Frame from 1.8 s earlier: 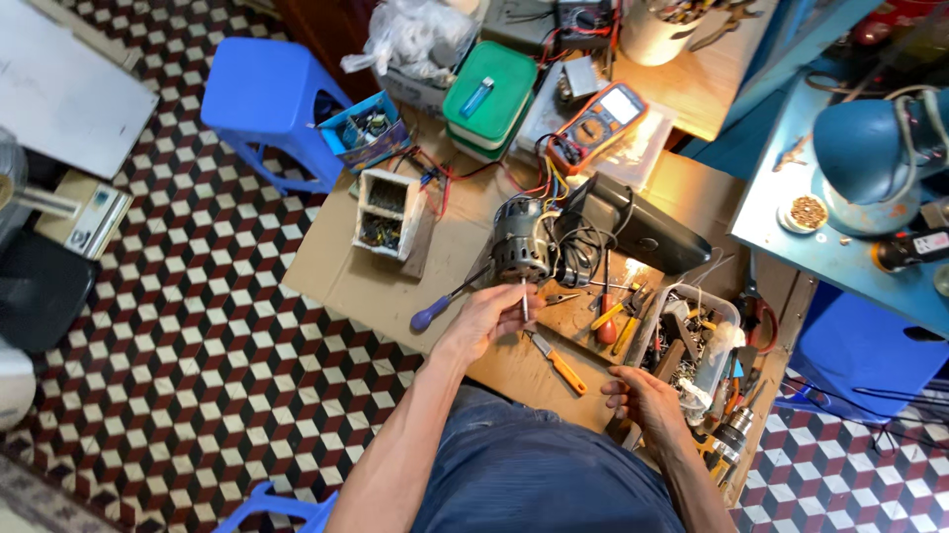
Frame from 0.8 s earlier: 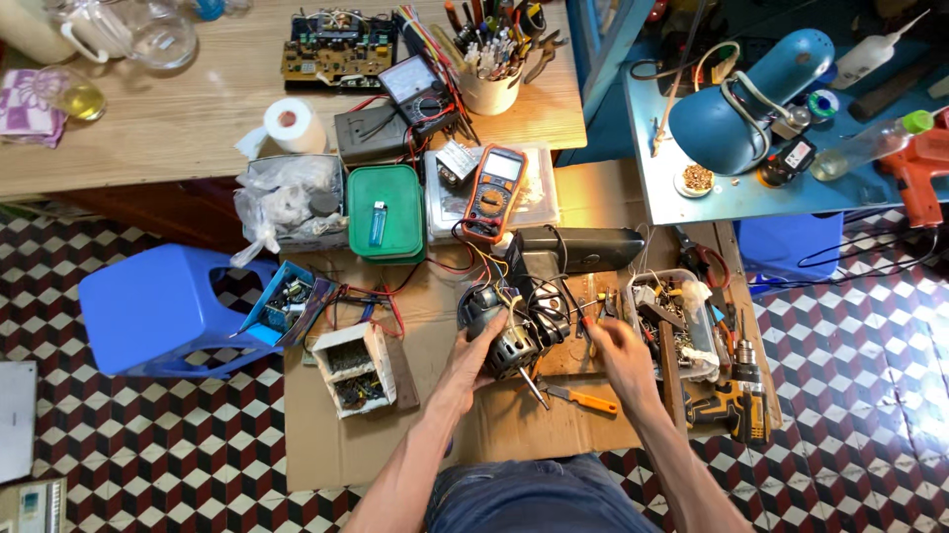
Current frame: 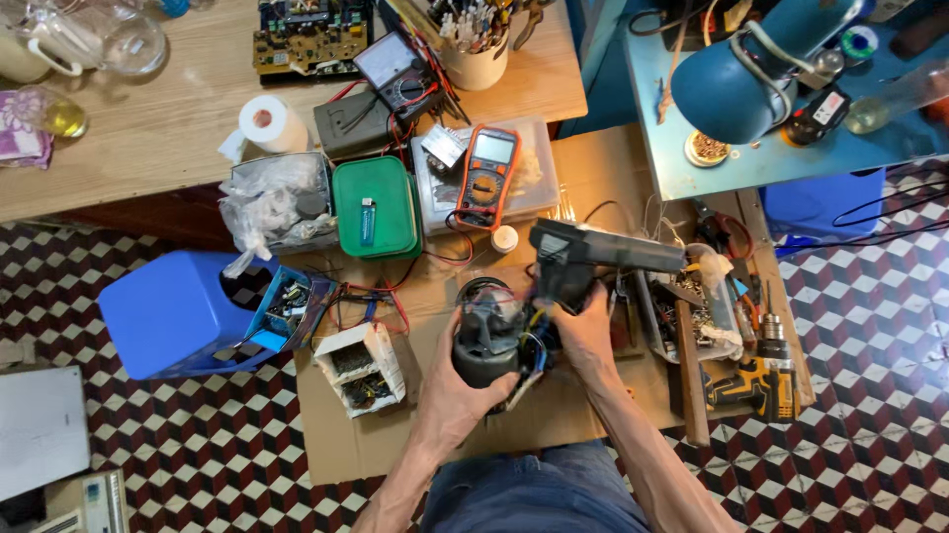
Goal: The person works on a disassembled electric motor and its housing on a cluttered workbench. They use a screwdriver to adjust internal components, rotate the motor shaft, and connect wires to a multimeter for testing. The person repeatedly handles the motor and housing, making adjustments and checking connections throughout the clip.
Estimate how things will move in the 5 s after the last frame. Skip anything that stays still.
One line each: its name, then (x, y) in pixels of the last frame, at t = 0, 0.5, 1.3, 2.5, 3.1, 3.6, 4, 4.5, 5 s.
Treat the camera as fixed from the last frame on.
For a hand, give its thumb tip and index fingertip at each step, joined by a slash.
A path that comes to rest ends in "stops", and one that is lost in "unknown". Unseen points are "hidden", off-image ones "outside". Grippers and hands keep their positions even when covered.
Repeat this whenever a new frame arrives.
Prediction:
fan motor with dark housing: (560, 284) (568, 308) (577, 317) (569, 324) (588, 364) (577, 366) (562, 397) (564, 395) (563, 357)
left hand: (510, 380)/(458, 312) (480, 368)/(512, 344) (472, 364)/(510, 346) (465, 327)/(469, 336) (492, 390)/(484, 370) (501, 397)/(494, 368) (528, 444)/(494, 403) (547, 466)/(501, 413) (515, 362)/(517, 345)
right hand: (539, 302)/(576, 276) (609, 327)/(599, 299) (638, 327)/(621, 313) (628, 358)/(627, 326) (662, 405)/(660, 367) (663, 394)/(644, 365) (514, 282)/(525, 265) (510, 282)/(537, 303) (713, 352)/(703, 372)

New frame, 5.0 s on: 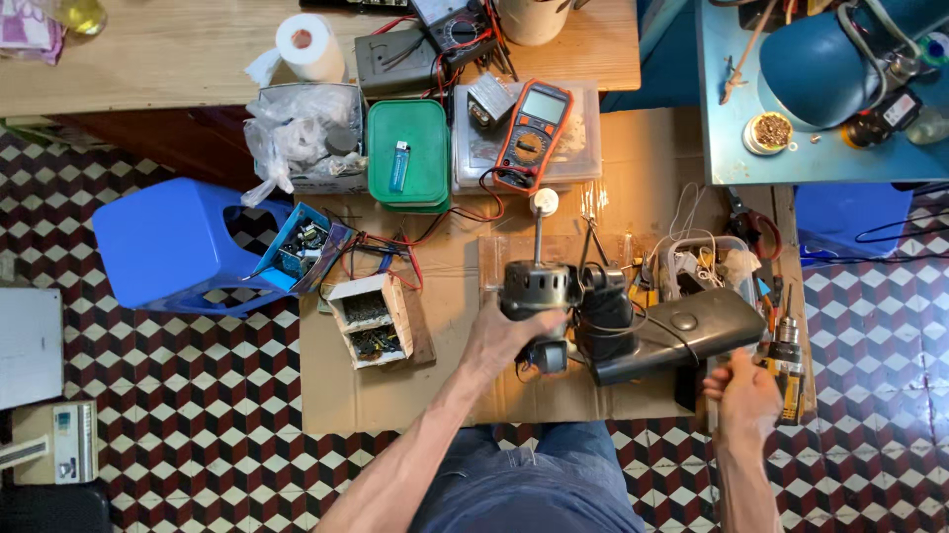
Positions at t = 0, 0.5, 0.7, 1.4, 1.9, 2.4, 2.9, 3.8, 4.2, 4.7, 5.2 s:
fan motor with dark housing: (608, 323) (624, 306) (629, 315) (625, 310) stops
black power cord: (611, 323) (611, 323) (611, 323) (611, 323) (611, 323) (611, 323) (611, 323) (611, 323) (611, 323) (611, 323) (668, 320)
left hand: (558, 321)/(554, 307) (551, 302)/(538, 331) (519, 301)/(481, 332) (512, 248)/(522, 246) (519, 248)/(516, 252) (517, 241)/(523, 249) (509, 235)/(511, 255) (526, 252)/(520, 262) (524, 251)/(519, 262) (514, 251)/(526, 251) (513, 343)/(505, 332)
right hand: (741, 343)/(724, 363) (667, 322)/(672, 321) (679, 325)/(684, 319) (678, 450)/(676, 443) (620, 460)/(627, 456) (555, 351)/(585, 326) (529, 332)/(570, 302) (529, 331)/(567, 303) (530, 331)/(570, 299) (551, 332)/(583, 308) (674, 318)/(667, 297)

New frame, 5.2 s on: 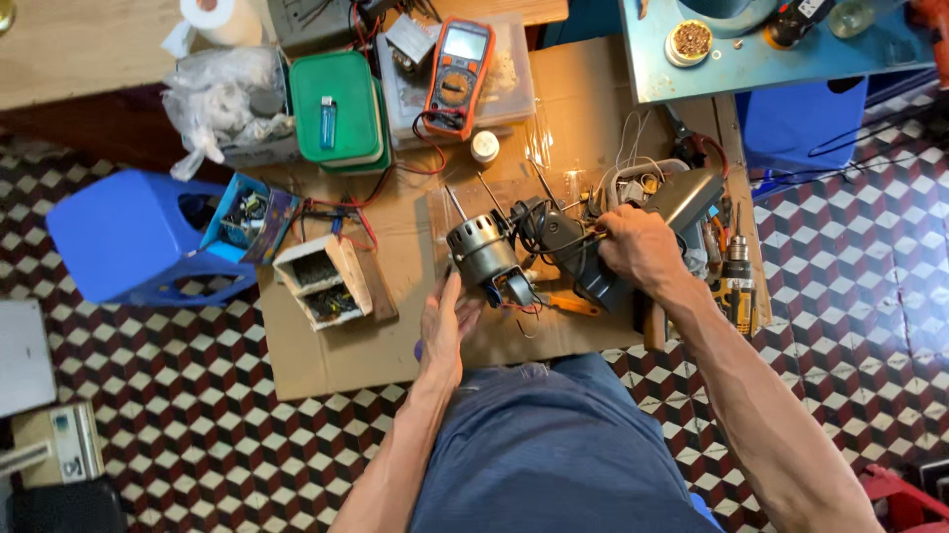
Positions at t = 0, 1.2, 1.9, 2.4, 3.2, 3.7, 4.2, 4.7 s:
black power cord: (590, 237) (587, 235) (613, 238) (552, 328) (595, 215) (715, 148) (694, 151) (727, 254)
left hand: (453, 283)/(451, 277) (560, 305)/(545, 288) (556, 283)/(539, 268) (565, 341)/(552, 328) (561, 268)/(562, 261) (579, 309)/(551, 296) (613, 208)/(611, 201) (702, 122)/(699, 97)
right hand: (609, 242)/(603, 223) (617, 244)/(608, 242) (603, 218)/(618, 206) (674, 422)/(631, 413) (621, 201)/(613, 179) (765, 132)/(746, 155) (772, 153)/(754, 159) (775, 166)/(703, 224)

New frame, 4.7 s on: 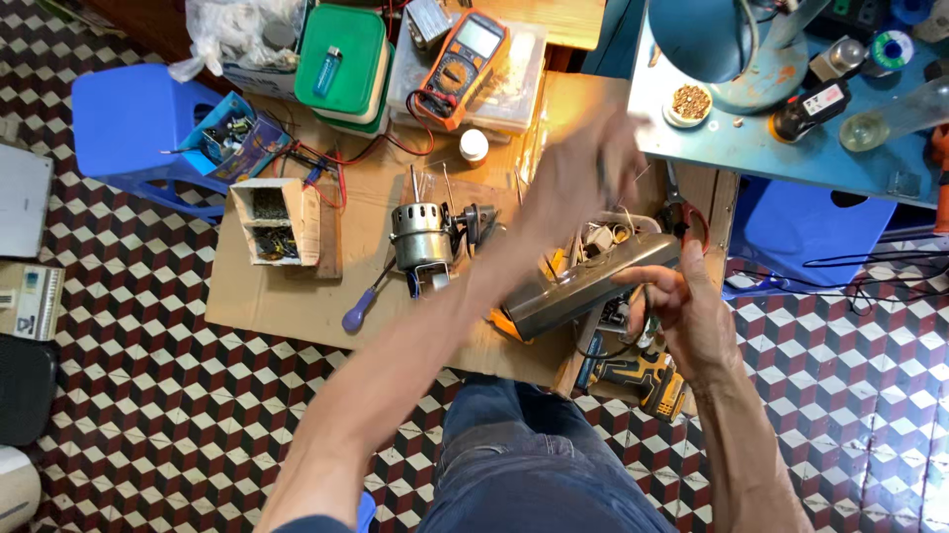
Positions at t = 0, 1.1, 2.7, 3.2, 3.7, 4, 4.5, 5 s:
black power cord: (641, 318) (920, 417) (842, 165) (833, 157) (832, 173) stops
left hand: (628, 170)/(636, 145) (609, 389)/(608, 325) (577, 255)/(565, 211) (613, 272)/(602, 223) (635, 265)/(630, 218) (578, 349)/(579, 326) (533, 332)/(501, 314) (521, 296)/(519, 298)
right hand: (697, 241)/(622, 278) outside outside outside outside unknown

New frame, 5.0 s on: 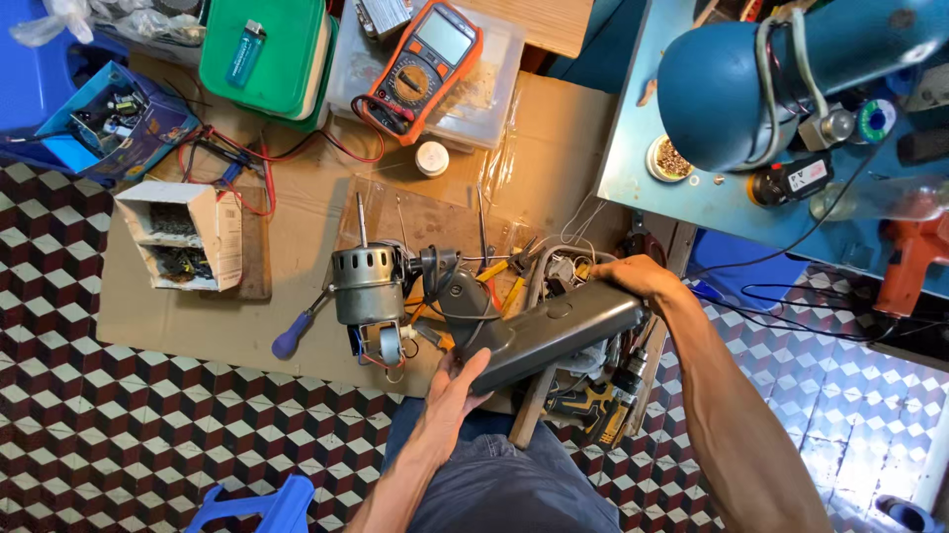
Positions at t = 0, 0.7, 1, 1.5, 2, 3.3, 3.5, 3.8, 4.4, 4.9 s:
fan motor with dark housing: (469, 306) (466, 312) (466, 318) (467, 312) (470, 313) (536, 338) (526, 329) (508, 330) (502, 331) (497, 331)
left hand: (479, 356)/(476, 344) (479, 364)/(476, 351) (475, 368)/(471, 353) (481, 358)/(477, 342) (477, 359)/(473, 337) (624, 385)/(610, 363) (614, 363)/(606, 360) (616, 336)/(618, 341) (640, 338)/(633, 329) (639, 331)/(639, 323)
right hand: (591, 271)/(594, 280) (630, 272)/(603, 295) (626, 283)/(617, 289) (653, 287)/(644, 295) (651, 283)/(637, 293) (717, 386)/(721, 367) (684, 361)/(671, 337) (662, 339)/(649, 340) (702, 341)/(683, 357) (650, 314)/(645, 321)

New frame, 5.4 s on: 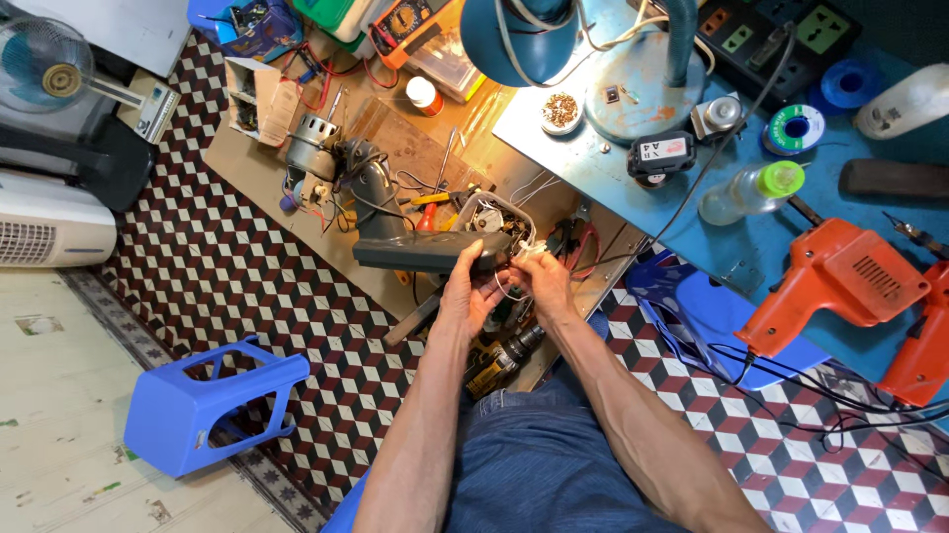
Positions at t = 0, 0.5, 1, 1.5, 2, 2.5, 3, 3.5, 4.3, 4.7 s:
left hand: (474, 245)/(493, 254) (473, 244)/(489, 255) (477, 242)/(498, 254) (482, 241)/(499, 252) (484, 248)/(504, 263) (518, 378)/(520, 363) (260, 371)/(273, 348) (242, 264)/(256, 252) (319, 98)/(336, 106) (330, 96)/(352, 114)
right hand: (518, 252)/(514, 254) (533, 254)/(531, 257) (533, 236)/(526, 233) (552, 244)/(542, 245) (530, 231)/(522, 232) (557, 209)/(546, 211) (537, 327)/(560, 313) (490, 326)/(509, 315) (378, 303)/(394, 299) (351, 294)/(371, 295)

